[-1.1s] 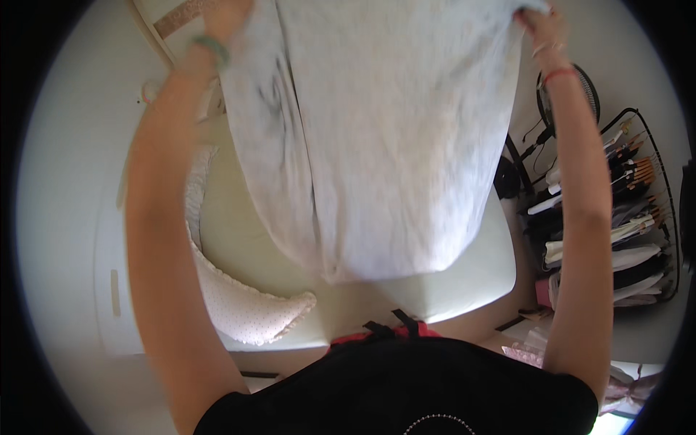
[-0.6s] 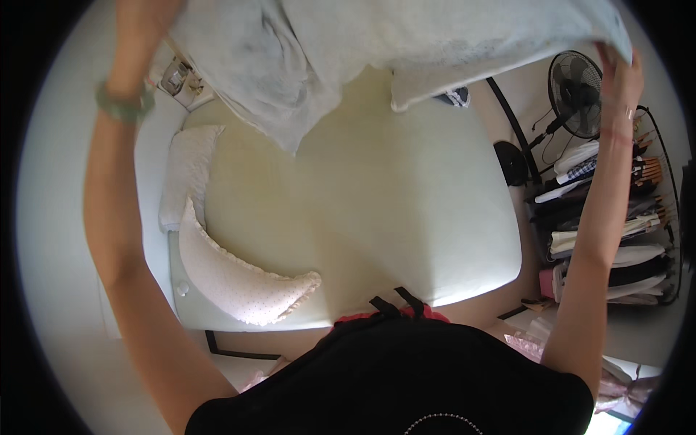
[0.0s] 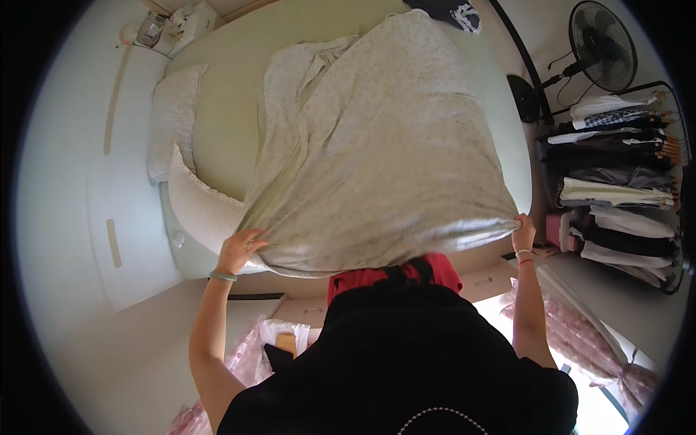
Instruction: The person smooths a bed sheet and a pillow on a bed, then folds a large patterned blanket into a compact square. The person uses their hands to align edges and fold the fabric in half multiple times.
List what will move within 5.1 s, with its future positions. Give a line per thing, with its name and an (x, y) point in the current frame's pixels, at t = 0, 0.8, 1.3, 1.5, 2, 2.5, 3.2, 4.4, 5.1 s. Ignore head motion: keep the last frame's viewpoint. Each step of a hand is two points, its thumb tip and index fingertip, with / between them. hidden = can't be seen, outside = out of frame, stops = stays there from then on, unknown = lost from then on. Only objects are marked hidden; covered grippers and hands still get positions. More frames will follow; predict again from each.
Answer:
white floral blanket: (381, 158) (427, 145) (429, 162) (420, 169) (417, 195) (417, 184) (413, 193) (420, 149) (420, 139)
left hand: (265, 244)/(258, 238) (525, 263)/(509, 253) (440, 229)/(439, 221) (408, 227)/(403, 209) (362, 266)/(365, 257) (382, 227)/(359, 208) (389, 253)/(406, 248) (398, 147)/(393, 133) (365, 94)/(363, 95)
right hand: (518, 224)/(515, 218) (487, 250)/(484, 243) (480, 247)/(481, 244) (485, 244)/(483, 242) (486, 253)/(486, 246) (456, 215)/(476, 197) (462, 244)/(480, 240) (443, 151)/(444, 137) (458, 102)/(459, 91)

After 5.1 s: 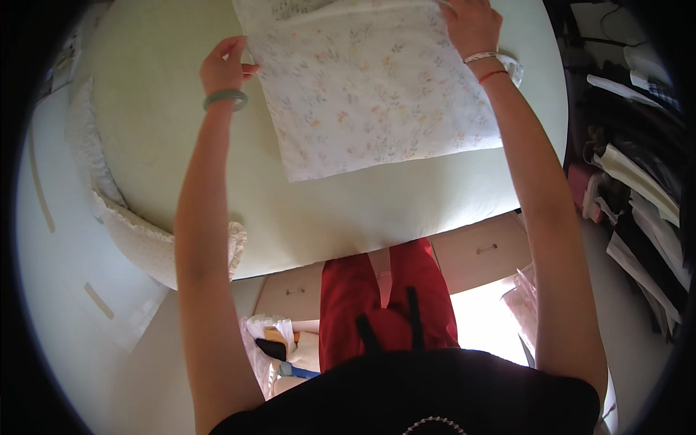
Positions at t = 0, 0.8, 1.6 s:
white floral blanket: (375, 82) (376, 70) (344, 73)
left hand: (244, 41)/(247, 40) (299, 152)/(294, 151) (196, 162)/(202, 148)
right hand: (441, 11)/outside (491, 119)/(496, 123) (504, 78)/(499, 66)

